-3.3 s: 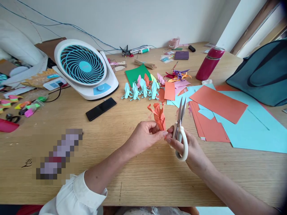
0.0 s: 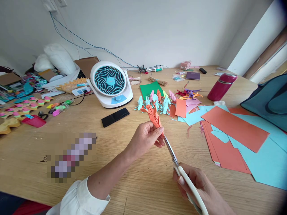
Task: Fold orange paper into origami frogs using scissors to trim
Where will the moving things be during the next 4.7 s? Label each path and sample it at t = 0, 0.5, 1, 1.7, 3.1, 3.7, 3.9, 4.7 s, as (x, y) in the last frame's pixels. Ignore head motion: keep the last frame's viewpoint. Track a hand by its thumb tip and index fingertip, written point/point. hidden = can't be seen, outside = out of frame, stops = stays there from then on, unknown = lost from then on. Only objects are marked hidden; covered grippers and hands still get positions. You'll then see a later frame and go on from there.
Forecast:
orange origami frog: (156, 120) (156, 120) (157, 119) (157, 120) (158, 123) (159, 124) (159, 123) (161, 126)
left hand: (166, 128)/(162, 135) (167, 129)/(163, 134) (165, 125)/(163, 134) (167, 126)/(163, 135) (165, 134)/(163, 139) (165, 134)/(165, 141) (165, 134)/(165, 141) (166, 139)/(164, 147)

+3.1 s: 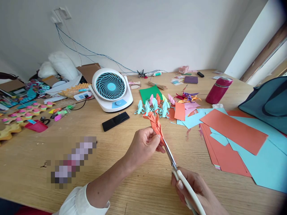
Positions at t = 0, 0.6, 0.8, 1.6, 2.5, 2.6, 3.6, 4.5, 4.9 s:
orange origami frog: (157, 127) (158, 127) (157, 127) (159, 129) (161, 130) (161, 130) (163, 132) stops
left hand: (163, 137)/(162, 143) (164, 137)/(164, 144) (164, 137)/(163, 145) (164, 142)/(163, 150) (159, 131)/(158, 143) (160, 132)/(159, 144) (165, 135)/(163, 147) (165, 135)/(164, 146) (163, 132)/(162, 145)

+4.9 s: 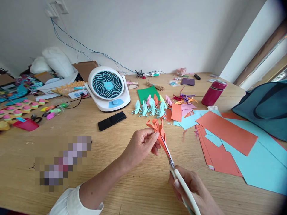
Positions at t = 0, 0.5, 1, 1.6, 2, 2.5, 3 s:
left hand: (160, 133)/(159, 145) (161, 133)/(160, 145) (159, 134)/(157, 145) (159, 134)/(157, 146) (159, 135)/(155, 146) stops

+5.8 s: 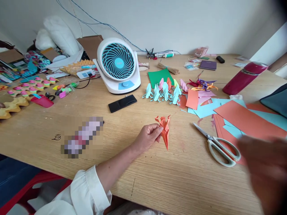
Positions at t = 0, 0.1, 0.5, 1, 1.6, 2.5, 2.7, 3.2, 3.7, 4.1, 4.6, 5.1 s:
orange origami frog: (165, 130) (166, 131) (171, 141) (176, 163) (176, 161) (176, 161) (175, 161) (175, 159) stops
left hand: (164, 128)/(159, 138) (165, 128)/(161, 138) (172, 137)/(167, 150) (173, 165)/(180, 164) (171, 166)/(175, 166) (170, 167)/(175, 165) (170, 168)/(175, 166) (171, 168)/(179, 164) (170, 167)/(176, 165) (170, 167)/(175, 165) (170, 167)/(176, 164) (172, 166)/(178, 162)

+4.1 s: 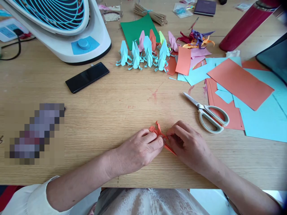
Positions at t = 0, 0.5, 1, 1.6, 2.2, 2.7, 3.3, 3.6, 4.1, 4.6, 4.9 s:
orange origami frog: (162, 137) (163, 137) (164, 137) (166, 141) (166, 142) (165, 142) (165, 138) stops
left hand: (157, 148)/(163, 143) (157, 148)/(164, 143) (158, 147)/(165, 141) (157, 143)/(167, 137) (159, 143)/(164, 144) (157, 143)/(165, 144) (159, 148)/(168, 143) (159, 147)/(166, 143) (159, 147)/(165, 144) stops
right hand: (169, 136)/(170, 140) (168, 138)/(170, 140) (171, 141)/(172, 146) (175, 145)/(167, 144) (169, 143)/(168, 142) (168, 138)/(168, 143) (171, 136)/(173, 141) (168, 139)/(171, 142) (168, 137)/(170, 143) (172, 135)/(173, 141) (174, 137)/(175, 139)

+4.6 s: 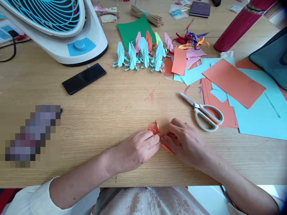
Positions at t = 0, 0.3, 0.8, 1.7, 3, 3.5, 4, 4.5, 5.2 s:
right hand: (168, 134)/(169, 140) (171, 136)/(171, 138) (176, 132)/(170, 135) (180, 142)/(170, 132) (168, 142)/(164, 143) (168, 140)/(161, 140) (163, 140)/(160, 141) (170, 139)/(163, 138) (166, 141)/(155, 139)

